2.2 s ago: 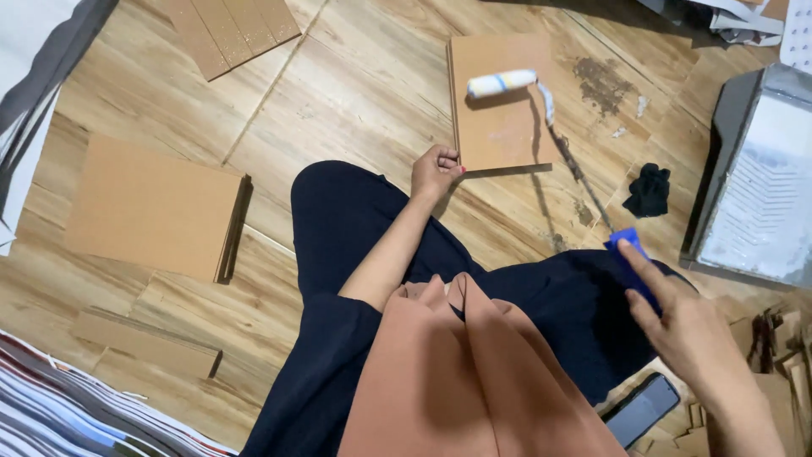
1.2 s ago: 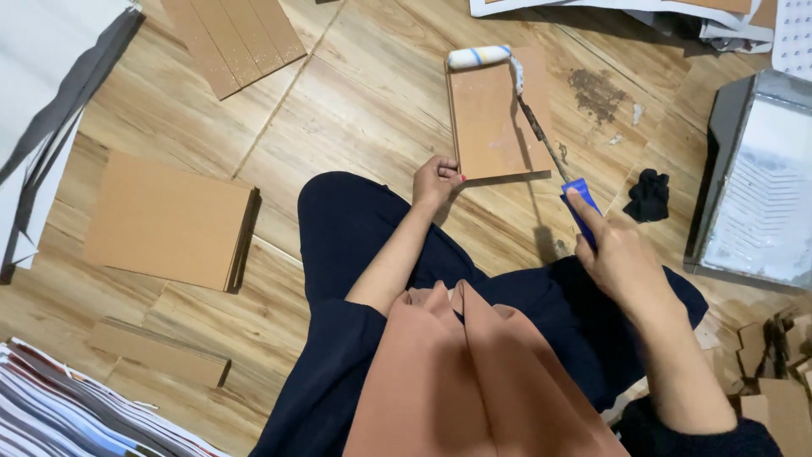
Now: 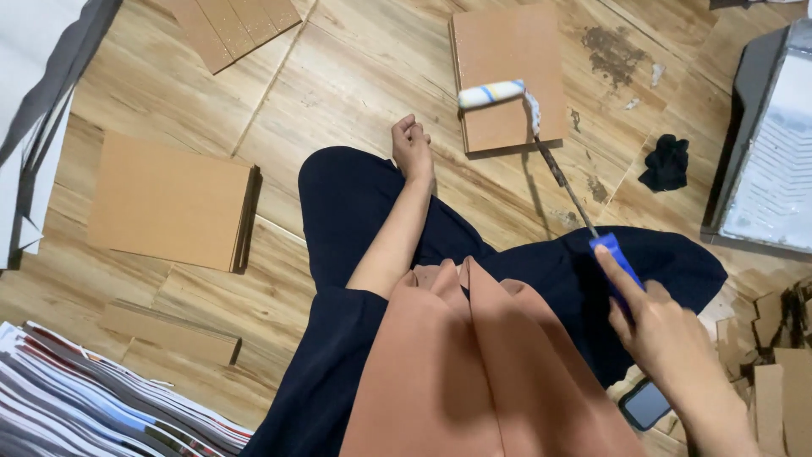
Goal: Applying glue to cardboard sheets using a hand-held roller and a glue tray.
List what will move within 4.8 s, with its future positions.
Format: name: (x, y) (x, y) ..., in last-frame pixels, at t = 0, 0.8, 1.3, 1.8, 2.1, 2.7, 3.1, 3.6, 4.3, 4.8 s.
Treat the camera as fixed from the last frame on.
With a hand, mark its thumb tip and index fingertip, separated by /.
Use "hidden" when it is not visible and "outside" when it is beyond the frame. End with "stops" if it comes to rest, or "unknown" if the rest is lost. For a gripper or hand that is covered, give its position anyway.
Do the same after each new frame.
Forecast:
glue roller with blue handle: (565, 184) (607, 190) (630, 232) (624, 151) (627, 74) (791, 202) (768, 205) (748, 211) stops
left hand: (413, 127)/(413, 119) (415, 128)/(413, 118) (417, 127)/(415, 118) (418, 127)/(415, 118) (417, 128)/(414, 117) (454, 138)/(455, 113) (454, 116)/(460, 109) (446, 92)/(464, 98) (445, 81)/(466, 84) (455, 119)/(451, 112)
right hand: (613, 311)/(604, 251) (645, 319)/(646, 259) (699, 371)/(695, 308) (669, 272)/(663, 214) (666, 183)/(669, 129) (732, 296)/(760, 288) (749, 235)/(760, 225) (580, 106)/(569, 101) (584, 99)/(572, 101) (571, 114)/(565, 107)

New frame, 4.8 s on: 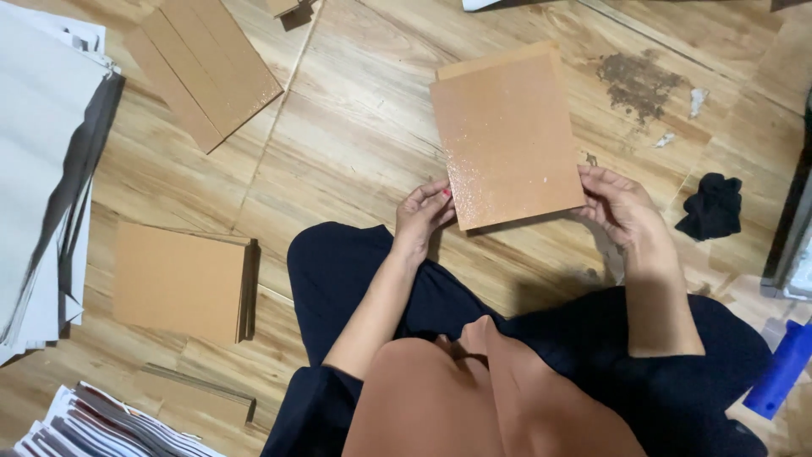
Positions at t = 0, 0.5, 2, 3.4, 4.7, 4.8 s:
brown cardboard sheet: (509, 141) (506, 158) (255, 162) (197, 222) stops
stack of brown cardboard sheets: (184, 282) (184, 282) (198, 288) (260, 390) (420, 189) (481, 168)
left hand: (448, 195)/(444, 184) (439, 215)/(437, 197) (158, 255)/(118, 262) (224, 419)/(216, 426) (368, 196)/(346, 179) (427, 171)/(404, 158)
right hand: (582, 181)/(576, 171) (587, 210)/(578, 192) (352, 218)/(355, 193) (256, 310)/(277, 305) (489, 178)/(503, 156) (545, 165)/(558, 149)

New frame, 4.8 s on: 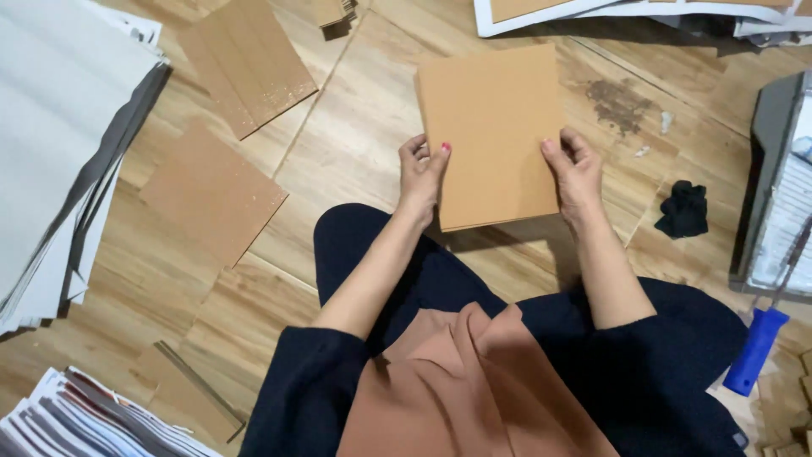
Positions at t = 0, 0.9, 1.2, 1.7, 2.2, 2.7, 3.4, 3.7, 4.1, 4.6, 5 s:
glue roller with blue handle: (789, 264) (789, 264) (789, 264) (789, 264) outside (792, 243) (615, 166) (629, 246) (633, 255) (661, 308) (642, 238)
stack of brown cardboard sheets: (491, 137) (524, 130) (521, 131) (530, 138) stops
left hand: (443, 144)/(420, 139) (484, 140)/(453, 138) (482, 154)/(453, 147) (486, 222)/(465, 161) (479, 210)/(461, 164) (509, 209)/(479, 162) (492, 199)/(480, 175) stops
right hand: (541, 141)/(551, 132) (557, 150)/(580, 129) (555, 156)/(579, 127) (761, 313)/outside (809, 368)/outside outside (655, 287)/(659, 238) (691, 403)/(692, 341) (695, 415)/(695, 350) outside/(751, 421) (705, 383)/(702, 324)

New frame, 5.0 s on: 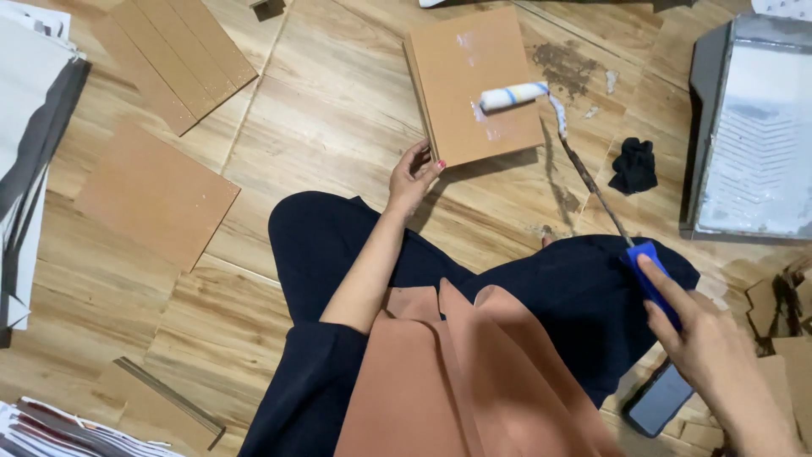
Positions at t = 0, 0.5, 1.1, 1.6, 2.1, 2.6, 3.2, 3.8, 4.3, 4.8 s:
glue roller with blue handle: (589, 183) (567, 87) (507, 107) (505, 123) (501, 124) (537, 229) (541, 237) (550, 183) (570, 253) (784, 303)
left hand: (442, 163)/(428, 140) (439, 163)/(426, 141) (439, 163)/(426, 140) (439, 164)/(426, 141) (440, 164)/(427, 142) (381, 149)/(421, 147) (375, 155)/(418, 149) (370, 157)/(413, 149) (377, 152)/(417, 146) (437, 166)/(427, 143)
right hand: (650, 311)/(645, 256) (612, 205)/(611, 159) (558, 217)/(554, 169) (562, 239)/(553, 187) (560, 239)/(551, 189) (603, 373)/(594, 315) (611, 380)/(597, 323) (611, 312)/(611, 255) (634, 396)/(629, 340) (767, 336)/(771, 341)

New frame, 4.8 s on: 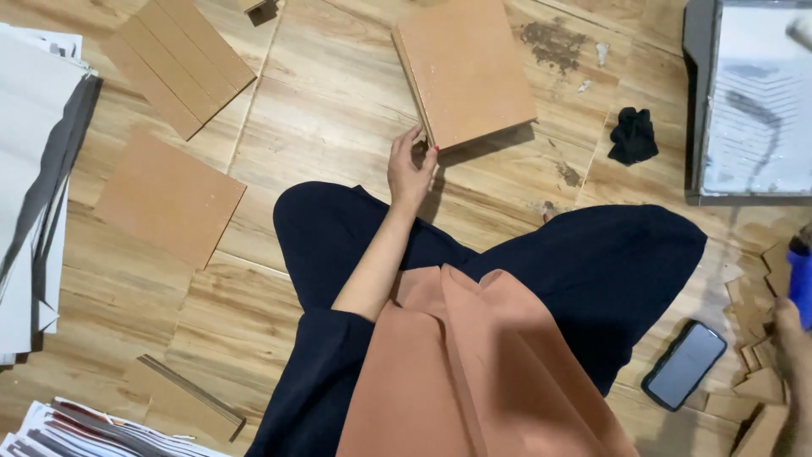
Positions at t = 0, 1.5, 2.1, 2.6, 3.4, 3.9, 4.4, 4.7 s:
glue roller with blue handle: (799, 260) (677, 194) stops
brown cardboard sheet: (466, 71) (463, 71) (292, 95) (122, 311) (95, 280) (142, 302) (132, 320) (138, 315)
left hand: (432, 148)/(420, 126) (425, 132)/(421, 127) (271, 173)/(266, 162) (151, 373)/(146, 371) (109, 353)/(106, 346) (142, 372)/(140, 362) (155, 383)/(149, 377) (159, 379)/(153, 372)
right hand: (785, 297)/(790, 302) (543, 102)/(539, 108) (498, 110)/(487, 113) (519, 139)/(514, 143) (507, 175)/(509, 178) (508, 182)/(508, 181) (503, 185)/(506, 185) (520, 170)/(520, 174)

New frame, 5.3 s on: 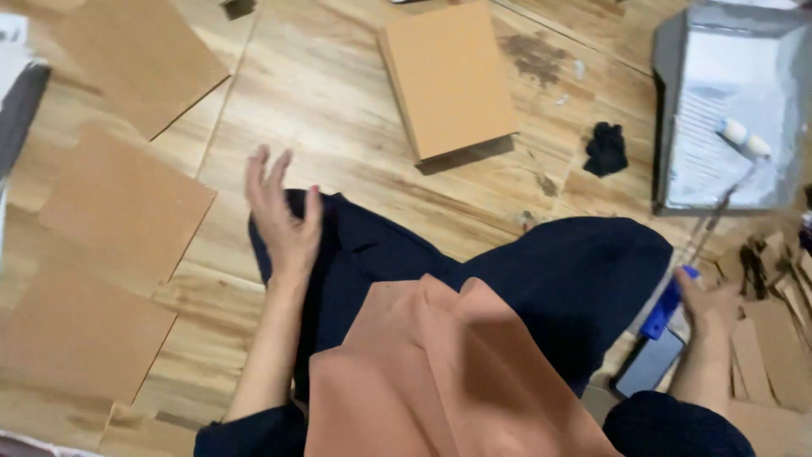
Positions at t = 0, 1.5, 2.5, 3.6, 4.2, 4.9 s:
glue roller with blue handle: (713, 218) (590, 149) (446, 169) (520, 198) (499, 97) (450, 117)
left hand: (310, 189)/(282, 159) (438, 160)/(410, 120) (441, 163)/(410, 121) (437, 161)/(411, 126) stops
right hand: (677, 268)/(737, 276) (703, 302)/(711, 239) (604, 293)/(593, 233) (658, 337)/(655, 273) (583, 200)/(576, 148) (553, 217)/(541, 168)

